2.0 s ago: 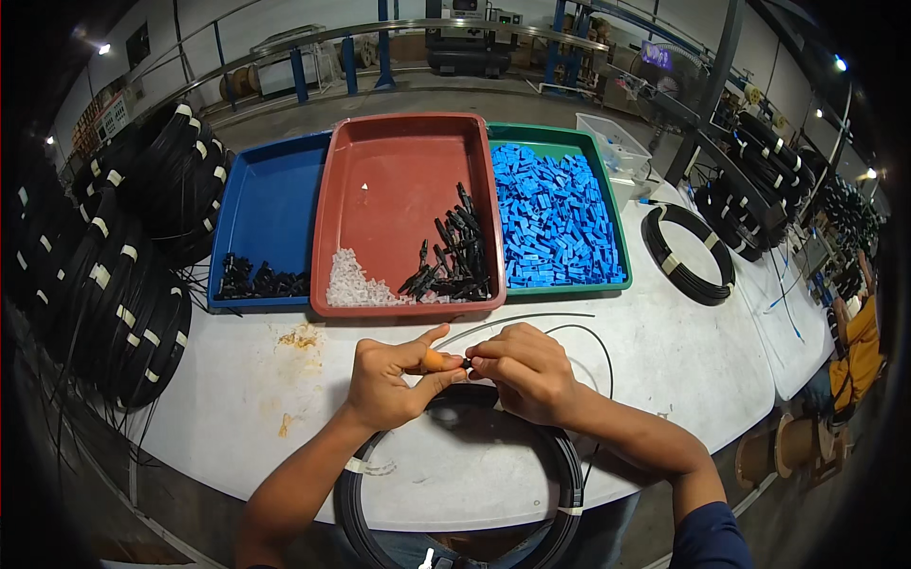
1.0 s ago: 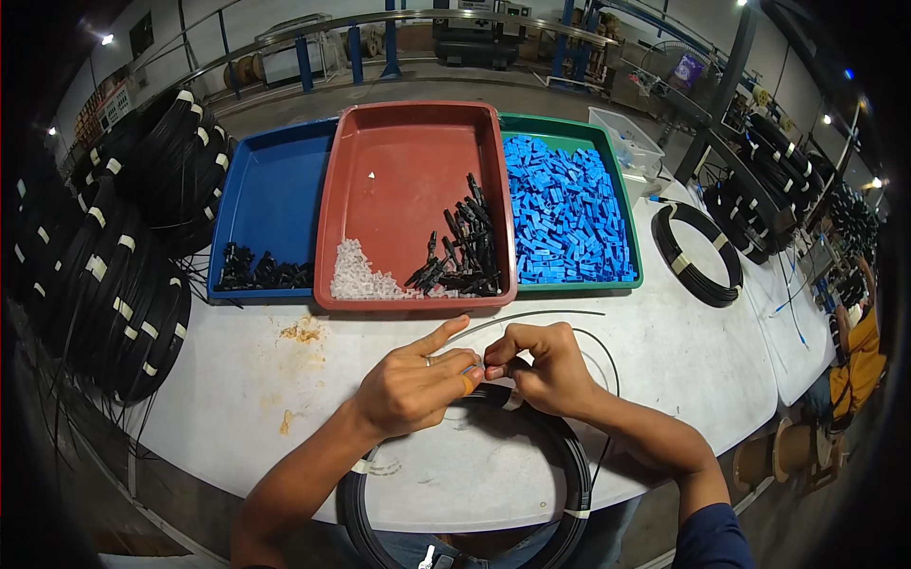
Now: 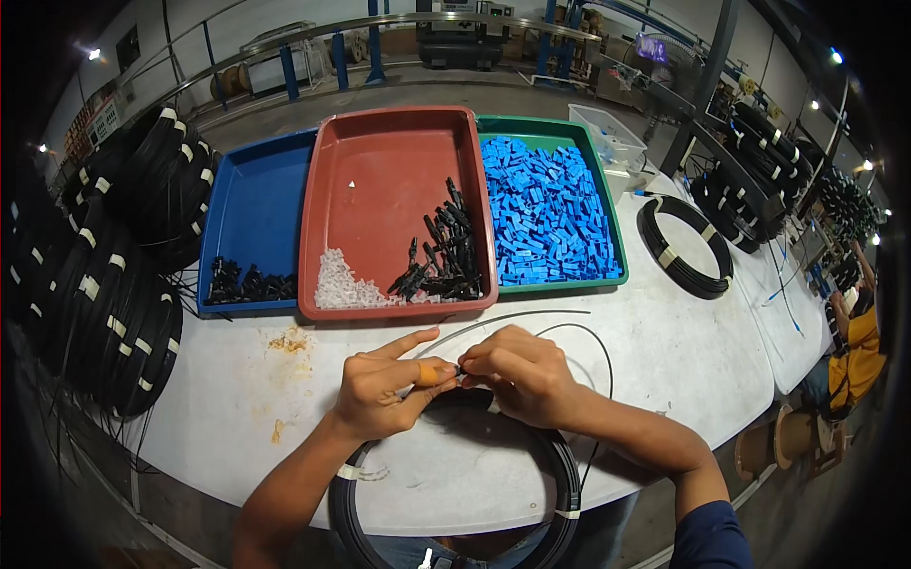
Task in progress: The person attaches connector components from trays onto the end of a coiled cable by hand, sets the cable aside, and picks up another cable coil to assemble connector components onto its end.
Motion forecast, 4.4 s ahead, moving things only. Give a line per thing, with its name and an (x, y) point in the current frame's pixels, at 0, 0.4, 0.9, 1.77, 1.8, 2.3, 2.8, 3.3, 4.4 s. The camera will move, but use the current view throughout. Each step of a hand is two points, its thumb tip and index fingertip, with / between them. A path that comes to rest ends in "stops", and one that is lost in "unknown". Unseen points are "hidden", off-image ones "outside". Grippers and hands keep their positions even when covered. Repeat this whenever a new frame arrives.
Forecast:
blue connector housing: hidden hidden hidden hidden hidden (459, 377) (435, 374) (457, 374) (450, 368)
left hand: (444, 379)/(448, 375) (450, 378)/(448, 380) (450, 378)/(446, 379) (453, 381)/(451, 378) (452, 382)/(450, 378) (448, 388)/(449, 387) (451, 383)/(429, 310) (456, 388)/(450, 381) (449, 379)/(443, 370)

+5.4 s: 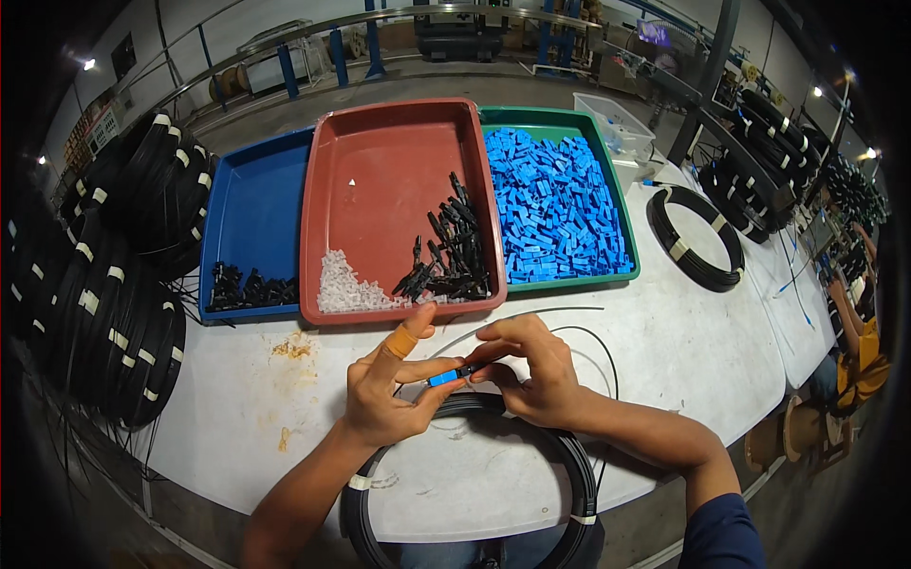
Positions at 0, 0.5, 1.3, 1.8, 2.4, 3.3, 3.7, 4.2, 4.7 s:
coiled black cable: (468, 492) (465, 501) (471, 502) (392, 542) (473, 524) (472, 515) (472, 503) (469, 493) (427, 459)
blue connector housing: (443, 378) (448, 389) (466, 401) (605, 468) (616, 525) (646, 515) (642, 514) hidden hidden
left hand: (457, 381)/(428, 307) (458, 402)/(454, 335) outside/(356, 545) outside outside outside outside (362, 560)/(370, 545) (241, 297)/(243, 289)
right hand: (479, 371)/(479, 341) (467, 408)/(467, 346) (484, 415)/(465, 387) (520, 440)/(474, 378) (560, 466)/(552, 423) (624, 463)/(601, 420) (499, 334)/(496, 308) (401, 368)/(402, 359) (391, 389)/(391, 380)

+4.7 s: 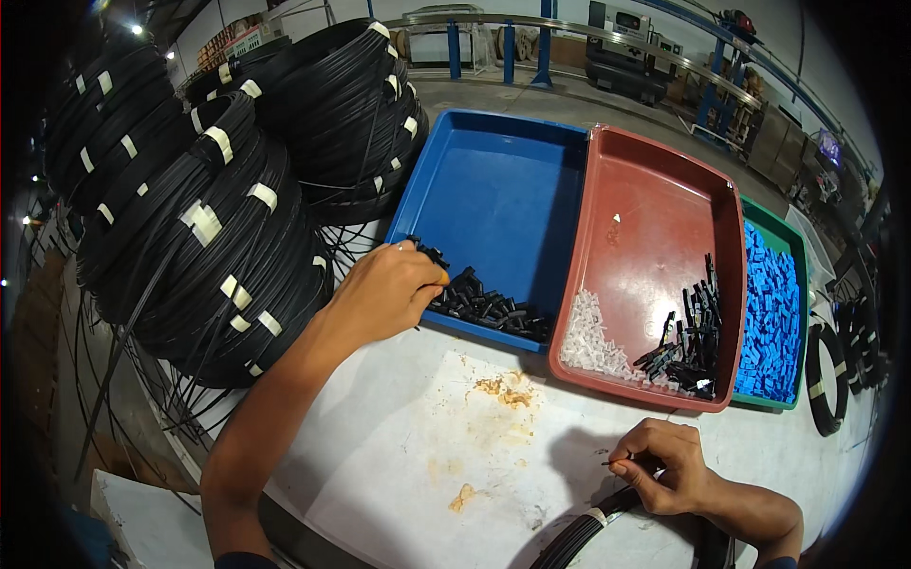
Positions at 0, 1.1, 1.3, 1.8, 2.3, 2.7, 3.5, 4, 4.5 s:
coiled black cable: (626, 548) outside outside outside (616, 565) (620, 556) (623, 565) (613, 568) outside
small black connector cap: hidden (576, 361) (650, 424) (653, 451) (407, 270) hidden hidden hidden hidden
small black connector cap: hidden hidden hidden hidden hidden hidden hidden (638, 360) (676, 426)
left hand: (434, 292)/(439, 282) (577, 373)/(585, 353) (648, 435)/(660, 407) (649, 457)/(663, 444) (415, 275)/(423, 262) (459, 295)/(468, 283) (470, 271)/(475, 259) (634, 361)/(643, 344) (670, 431)/(676, 407)
right hand: (611, 469)/(614, 460) (666, 446)/(667, 440) (692, 444)/(696, 442) (686, 464)/(692, 459) (691, 465)/(697, 462) (697, 470)/(701, 468) (695, 472)/(699, 470) (699, 428)/(703, 425) (705, 439)/(710, 436)

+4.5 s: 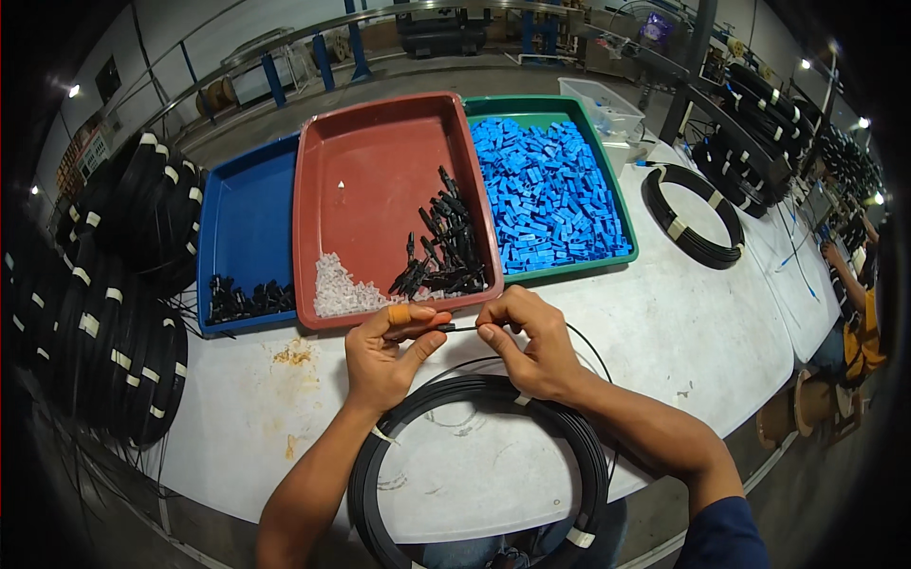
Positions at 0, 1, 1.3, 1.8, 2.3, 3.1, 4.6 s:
coiled black cable: (478, 482) (471, 471) (474, 471) (471, 473) (469, 460) (470, 458) (473, 472)
small black connector cap: (443, 329) (461, 346) (461, 352) hidden hidden hidden hidden
left hand: (439, 336)/(430, 312) (447, 353)/(443, 346) (452, 360)/(447, 350) (407, 312)/(405, 301) (423, 272)/(420, 256) (457, 261)/(456, 248) (431, 281)/(410, 247)
right hand: (486, 329)/(490, 325) (479, 350)/(473, 337) (478, 360)/(465, 344) (482, 363)/(468, 349) (482, 370)/(473, 356) (479, 372)/(470, 358) (478, 364)/(467, 351)

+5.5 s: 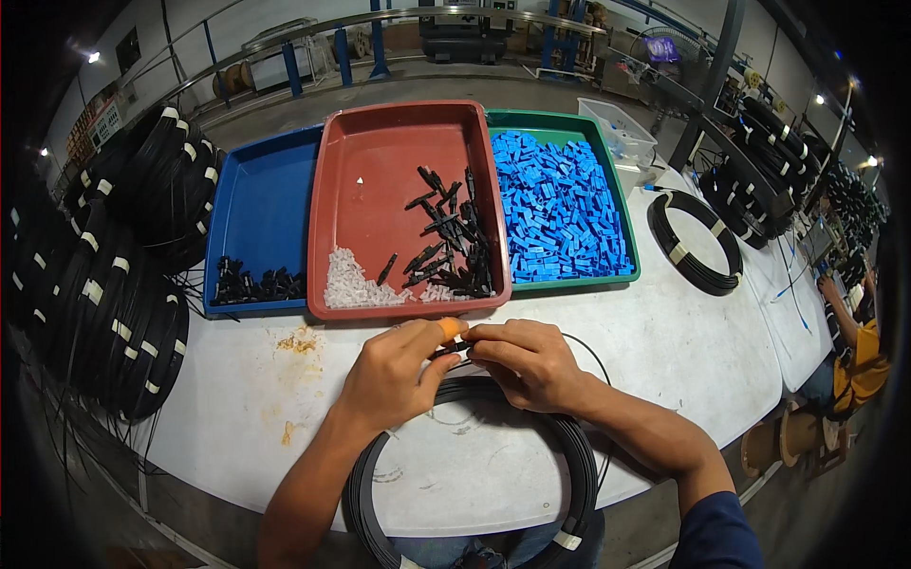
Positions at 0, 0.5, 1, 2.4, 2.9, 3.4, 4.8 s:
long black connector body: (450, 349) (448, 336) (439, 345) (449, 363) (438, 362) (452, 365) (461, 366)
left hand: (452, 359)/(455, 337) (453, 355)/(457, 320) (444, 359)/(440, 334) (445, 375)/(450, 346) (452, 372)/(449, 341) (451, 372)/(449, 357) (456, 379)/(454, 362)

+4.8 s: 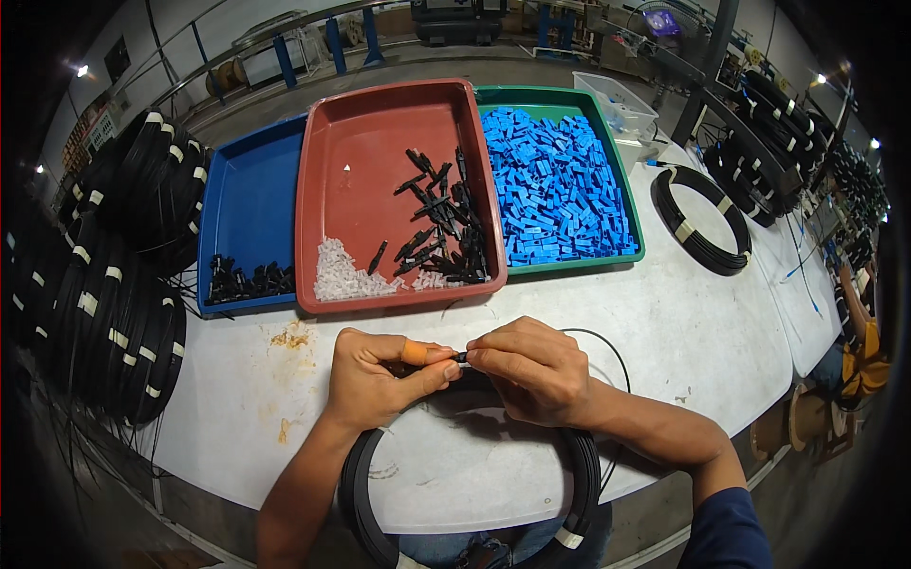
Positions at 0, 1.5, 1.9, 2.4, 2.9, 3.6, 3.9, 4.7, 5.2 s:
long black connector body: (376, 257) (376, 257) (376, 257) (376, 257) (376, 257) (376, 257) (384, 232) hidden hidden
left hand: (450, 370)/(448, 353) (452, 372)/(452, 362) (447, 374)/(451, 371) (441, 357)/(438, 338) (437, 355)/(431, 311) (368, 259)/(365, 246) (388, 245)/(382, 236) (439, 187)/(432, 163) (439, 187)/(457, 170)
right hand: (486, 362)/(477, 354) (479, 366)/(473, 348) (477, 369)/(472, 350) (507, 350)/(472, 331) (516, 365)/(454, 343) (495, 365)/(455, 337) (500, 366)/(460, 343) stops

